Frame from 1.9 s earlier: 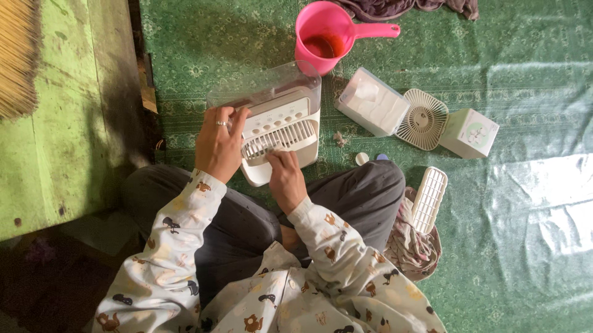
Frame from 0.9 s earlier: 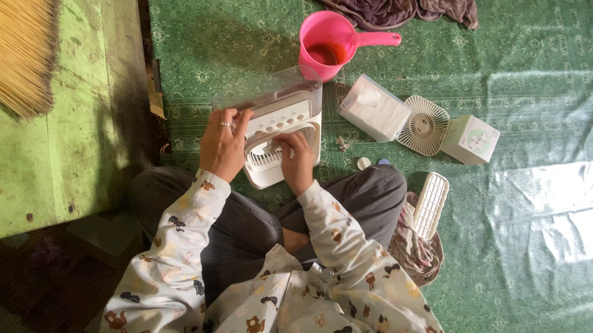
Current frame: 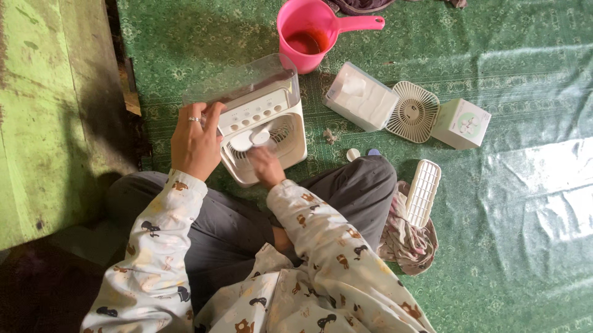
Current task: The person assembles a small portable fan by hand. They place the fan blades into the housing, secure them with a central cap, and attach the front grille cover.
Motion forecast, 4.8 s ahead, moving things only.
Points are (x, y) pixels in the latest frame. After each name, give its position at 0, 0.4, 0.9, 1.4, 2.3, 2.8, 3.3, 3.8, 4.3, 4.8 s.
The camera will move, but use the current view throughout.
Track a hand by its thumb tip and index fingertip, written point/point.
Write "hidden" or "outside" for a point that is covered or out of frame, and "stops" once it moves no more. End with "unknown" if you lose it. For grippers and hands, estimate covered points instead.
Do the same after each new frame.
right hand: (260, 162)/(247, 154) (290, 144)/(291, 144) (273, 142)/(273, 139) (289, 140)/(288, 135) (276, 127)/(278, 122) (274, 130)/(275, 127) (277, 133)/(278, 134) (275, 143)/(276, 144) (256, 160)/(258, 159) (239, 157)/(241, 152)

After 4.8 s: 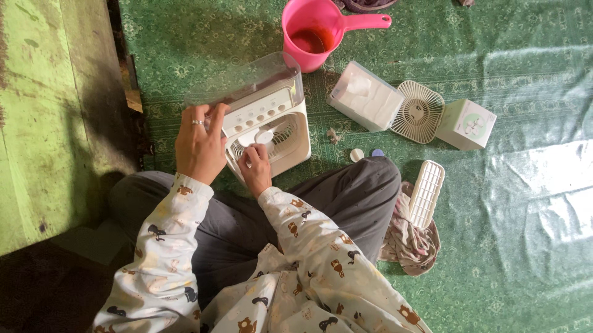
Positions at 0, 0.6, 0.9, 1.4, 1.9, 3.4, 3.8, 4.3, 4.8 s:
small white cotton wipe: hidden (283, 139) (293, 139) (295, 140) hidden (327, 145) (310, 145) (287, 143) (260, 142)
right hand: (242, 157)/(244, 152) (288, 136)/(289, 137) (296, 132)/(298, 135) (295, 139)/(298, 140) (294, 141)/(299, 135) (325, 148)/(327, 145) (293, 151)/(291, 148) (274, 160)/(265, 157) (263, 145)/(261, 142)

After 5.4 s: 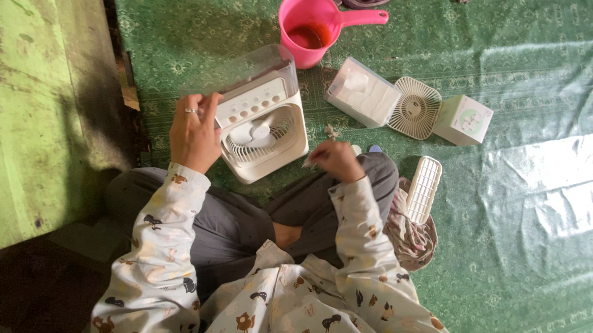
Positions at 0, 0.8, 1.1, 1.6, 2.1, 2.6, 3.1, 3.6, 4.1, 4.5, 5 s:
white portable fan body with clear tank: (252, 115) (244, 113) (239, 103) (239, 108) (230, 116) (230, 116) (230, 116) (241, 116) (236, 117) (212, 136) (220, 141)
white oblong tank lid: (423, 190) (423, 190) (423, 190) (416, 185) (413, 174) (272, 102) (227, 96) (236, 93) (212, 84) (163, 124) (173, 132)
small white cotton wipe: (310, 160) (325, 133) stops
left hand: (218, 130)/(218, 99) (211, 136)/(208, 114) (206, 131)/(200, 117) (220, 146)/(214, 128) (234, 144)/(232, 132) (174, 120)/(164, 96) (180, 116)/(160, 91) (257, 135)/(242, 65) (232, 116)/(204, 59) (183, 131)/(176, 117) (187, 139)/(187, 130)
right hand: (311, 159)/(309, 155) (355, 137)/(362, 122) (359, 152)/(377, 131) (393, 186)/(432, 190) (414, 185)/(422, 179) (286, 116)/(275, 100) (253, 130)/(225, 97) (296, 79)/(292, 62) (402, 137)/(410, 131) (395, 136)/(398, 132) (386, 147)/(392, 139)

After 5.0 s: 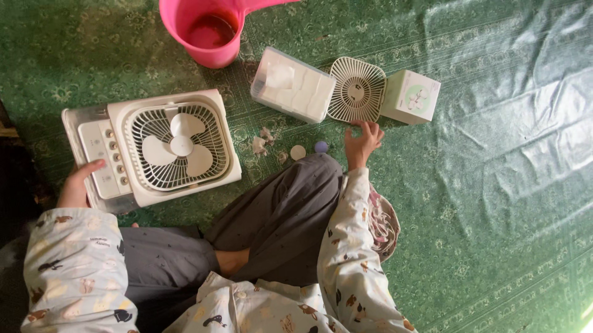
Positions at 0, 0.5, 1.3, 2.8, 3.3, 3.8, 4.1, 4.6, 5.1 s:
white portable fan body with clear tank: (153, 150) (160, 152) (197, 150) (190, 149) stops
white oblong tank lid: (75, 159) (90, 164) (107, 160) hidden (108, 168) stops
white square front grille: (356, 90) (356, 90) (356, 90) (356, 90) (352, 95) (343, 103) (350, 98) (339, 111) (254, 156)
small white round cap: (297, 153) (297, 153) hidden (292, 149) (313, 140) (299, 141) (288, 142) (261, 144) (187, 178)
small purple disc: (321, 147) (331, 142) (242, 132) hidden hidden hidden hidden hidden hidden
left hand: (101, 163)/(101, 148) (121, 167)/(117, 155) (162, 167)/(98, 136) (284, 153)/(290, 150) (306, 141)/(306, 137) (328, 133)/(324, 125) (329, 144)/(326, 131) (264, 157)/(271, 135) (218, 179)/(196, 173)
right hand: (344, 131)/(349, 121) (322, 146)/(329, 136) (264, 126)/(255, 123) (340, 126)/(346, 116) (348, 134)/(351, 132) (357, 130)/(368, 135) (364, 131)/(371, 127) (329, 179)/(333, 179) (318, 165)/(314, 152)

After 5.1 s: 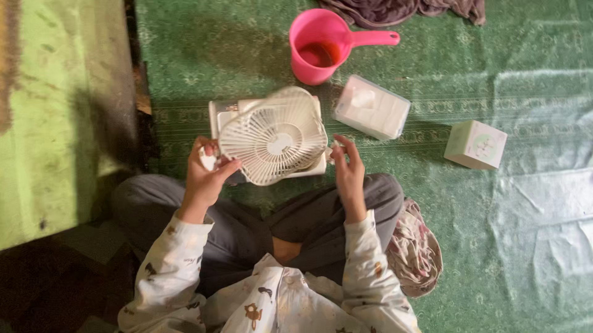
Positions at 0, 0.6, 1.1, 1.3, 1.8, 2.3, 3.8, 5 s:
white square front grille: (275, 139) (236, 111) (221, 122) (223, 129) stops
small white round cap: (208, 160) (159, 144) (176, 141) (187, 142) (199, 137) (196, 139) (197, 139) hidden
left hand: (237, 162)/(216, 155) (176, 137)/(163, 134) (186, 132)/(176, 132) (188, 141)/(179, 137) (189, 140)/(182, 129) (190, 141)/(185, 134) (187, 136)/(187, 133) (197, 137)/(193, 135)
right hand: (337, 150)/(332, 137) (277, 108)/(277, 98) (263, 120)/(268, 111) (265, 120)/(269, 118) (267, 120)/(271, 122) (265, 119)/(267, 122) stops

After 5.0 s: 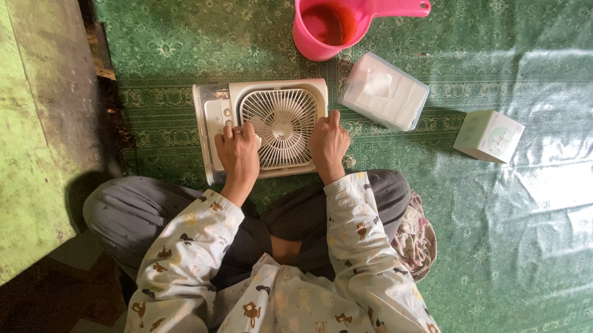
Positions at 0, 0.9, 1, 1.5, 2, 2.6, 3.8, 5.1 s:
small white round cap: hidden hidden hidden hidden hidden hidden (255, 133) (282, 131)
left hand: (247, 131)/(245, 130) (266, 123)/(268, 126) (270, 118)/(270, 122) (273, 129)/(271, 122) (263, 140)/(266, 129) (261, 130)/(268, 120) (249, 124)/(265, 124) (274, 135)/(272, 121)
right hand: (318, 124)/(322, 130) (321, 124)/(324, 131) (320, 125)/(323, 130) (314, 129)/(321, 130) (315, 141)/(314, 115) (315, 132)/(316, 114) (288, 131)/(290, 125) (293, 136)/(295, 128)

